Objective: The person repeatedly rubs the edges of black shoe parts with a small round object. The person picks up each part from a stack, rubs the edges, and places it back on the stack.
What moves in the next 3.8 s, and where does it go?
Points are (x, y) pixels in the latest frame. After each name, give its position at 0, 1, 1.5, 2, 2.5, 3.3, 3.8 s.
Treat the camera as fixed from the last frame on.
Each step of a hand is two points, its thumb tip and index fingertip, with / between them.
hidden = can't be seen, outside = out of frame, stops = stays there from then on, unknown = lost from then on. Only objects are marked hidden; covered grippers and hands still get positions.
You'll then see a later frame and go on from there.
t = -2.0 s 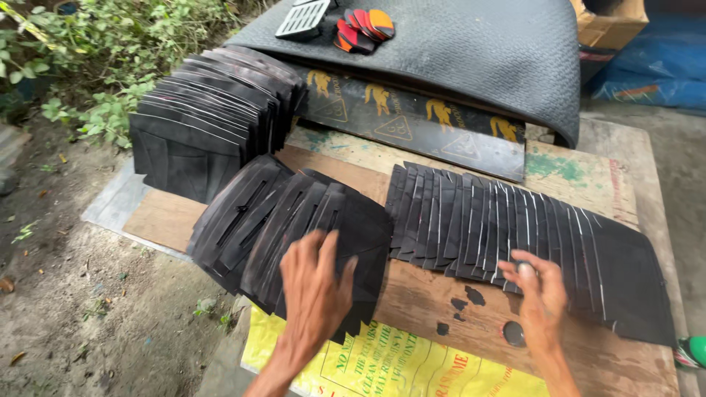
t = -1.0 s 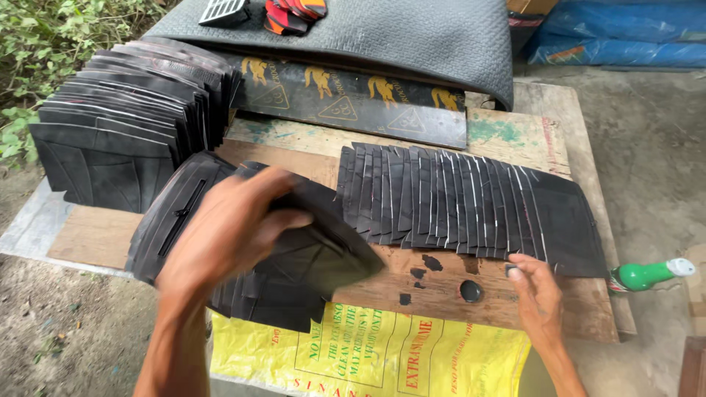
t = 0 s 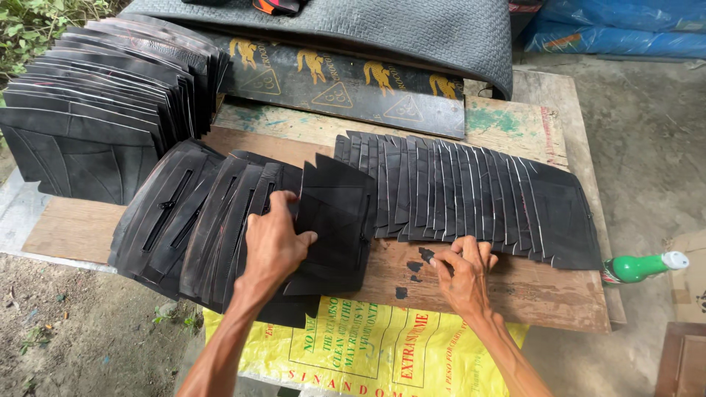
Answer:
small round black sponge applicator: (430, 259) (417, 288) (437, 259) (414, 283) (423, 281) (421, 256) (436, 233)
black leather panel with zipper: (331, 227) (320, 224) (376, 220) (377, 216) (374, 210) (387, 226) (395, 243)
left hand: (315, 236)/(291, 201) (303, 241)/(309, 212) (368, 244)/(368, 217) (374, 240)/(376, 218) (371, 235)/(373, 215) (380, 251)/(384, 228) (384, 265)/(389, 239)
right hand: (435, 262)/(438, 259) (419, 291)/(419, 286) (450, 260)/(438, 247) (423, 280)/(413, 280) (430, 286)/(424, 287) (426, 264)/(421, 267) (438, 241)/(433, 243)

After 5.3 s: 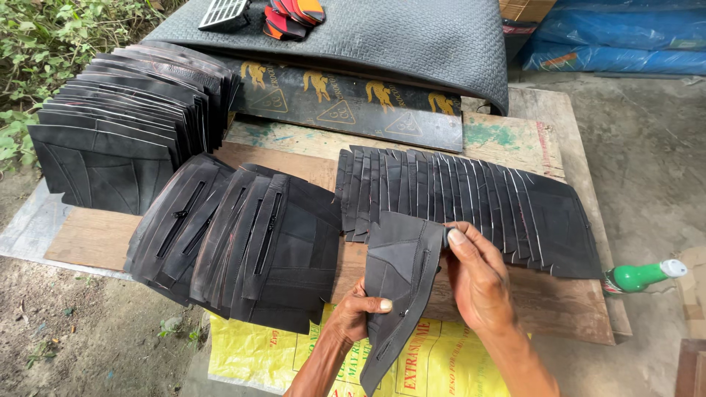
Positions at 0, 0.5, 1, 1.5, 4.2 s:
small round black sponge applicator: (448, 234) (449, 231) (427, 269) (433, 312) hidden
black leather panel with zipper: (402, 287) (402, 284) (393, 252) (392, 217) (268, 103)
left hand: (386, 307)/(396, 280) (387, 302)/(396, 276) (387, 276)/(391, 254) (387, 241)/(382, 221) (291, 92)/(293, 78)
right hand: (455, 237)/(443, 232) (456, 236)/(447, 230) (433, 270)/(425, 268) (450, 301)/(445, 303) (524, 292)/(527, 289)

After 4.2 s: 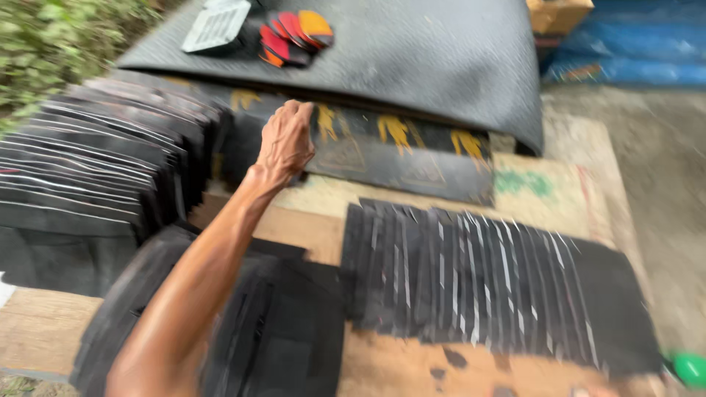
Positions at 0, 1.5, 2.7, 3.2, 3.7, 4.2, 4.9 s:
black patchwork leather panel with zipper: (292, 336) (292, 336) (327, 367) (371, 334) (405, 323) (440, 317) (435, 316)
left hand: (301, 131)/(305, 114) (286, 357)/(250, 317) (305, 348)/(317, 329) (348, 383)/(341, 347) outside/(386, 382) outside/(432, 396) outside/(428, 389)
right hand: (581, 387)/(583, 381) outside outside outside outside outside outside

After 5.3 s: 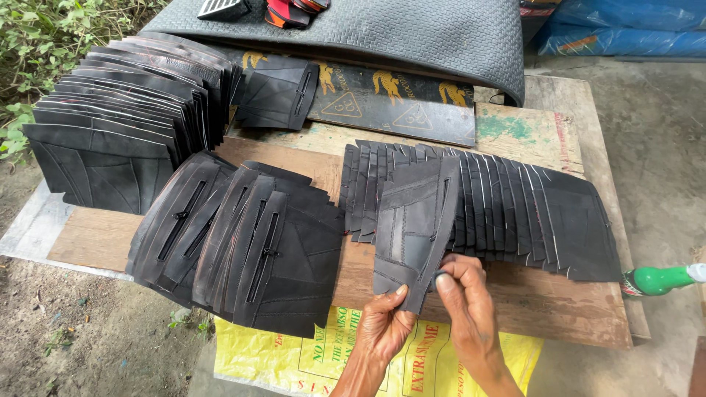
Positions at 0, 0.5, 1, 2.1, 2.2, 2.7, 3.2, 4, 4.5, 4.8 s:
small round black sponge applicator: (439, 277) (455, 254) (449, 265) (474, 222) (468, 227) (470, 221) (467, 221) (469, 216) (464, 223) (443, 256)
black patchwork leather panel with zipper: (416, 232) (417, 239) (413, 244) (409, 275) (408, 275) (410, 280) (406, 278) (407, 277) (405, 274) (401, 267)
left hand: (400, 288)/(406, 273) (400, 296)/(407, 278) (396, 300)/(400, 276) (384, 328)/(391, 307) (385, 326)/(392, 301) (388, 329)/(396, 301) (388, 327)/(394, 300) (384, 327)/(391, 299) (386, 323)/(393, 300) (386, 314)/(395, 301)
right hand: (445, 278)/(441, 276) (456, 261)/(448, 261) (452, 268)/(447, 266) (482, 225)/(471, 217) (473, 233)/(464, 226) (476, 225)/(467, 219) (470, 224)/(463, 226) (473, 218)/(469, 223) (468, 228)/(458, 231) (447, 257)/(443, 262)

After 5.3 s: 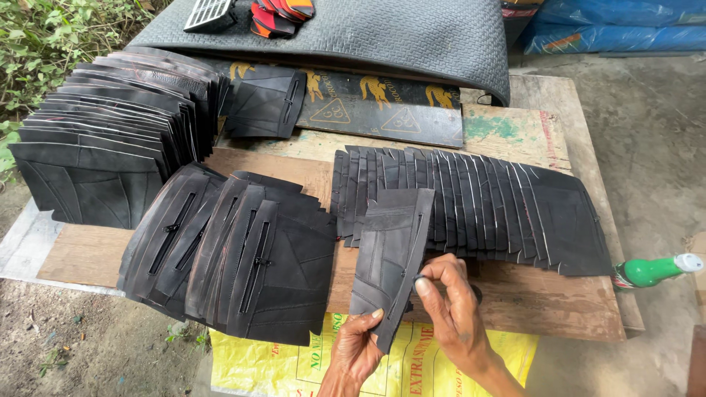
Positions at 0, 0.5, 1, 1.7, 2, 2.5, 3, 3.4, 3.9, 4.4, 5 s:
small round black sponge applicator: (420, 281) (439, 246) (455, 219) (423, 275) (416, 282) (423, 269) (417, 280) (408, 321) (458, 242) (499, 264) (507, 300)
black patchwork leather panel with zipper: (390, 262) (394, 273) (400, 278) (391, 254) (389, 250) (393, 250) (390, 248) (389, 242) (404, 266) (295, 87) (271, 106)
left hand: (379, 313)/(383, 290) (378, 323)/(383, 296) (379, 328)/(383, 301) (376, 306)/(381, 283) (377, 304)/(383, 287) (380, 306)/(384, 284) (378, 303)/(381, 281) (375, 298)/(376, 277) (376, 313)/(381, 284) (284, 126)/(275, 107) (258, 126)/(246, 118)
right hand: (424, 281)/(426, 281) (443, 247)/(441, 252) (460, 221)/(452, 218) (425, 280)/(424, 285) (418, 284)/(418, 287) (426, 272)/(423, 276) (416, 289)/(416, 293) (412, 324)/(417, 320) (467, 246)/(463, 249) (504, 268)/(502, 260) (512, 292)/(512, 293)

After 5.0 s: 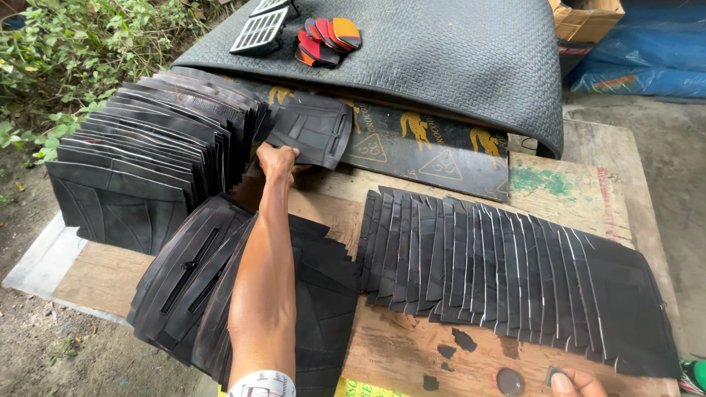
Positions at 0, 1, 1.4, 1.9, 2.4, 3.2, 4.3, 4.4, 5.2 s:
small round black sponge applicator: (554, 376) (526, 368) (513, 371) (513, 373) (530, 375) (473, 381) outside outside (485, 369)
black leather panel with silver zipper pull: (318, 320) (318, 320) (318, 320) (351, 378) (352, 330) (433, 322) (426, 315) (429, 317) (433, 334)
left hand: (293, 150)/(281, 140) (318, 260)/(326, 234) (318, 284)/(324, 271) (320, 385)/(310, 348) (312, 380)/(310, 345) (415, 377)/(413, 349) (410, 366)/(415, 351) (413, 369)/(415, 350) (411, 389)/(408, 359)
right hand: (560, 368)/(559, 368) (532, 371)/(536, 362) (517, 375)/(516, 366) (518, 380)/(517, 372) (536, 381)/(539, 369) (479, 390)/(471, 384) outside outside (486, 382)/(484, 374)

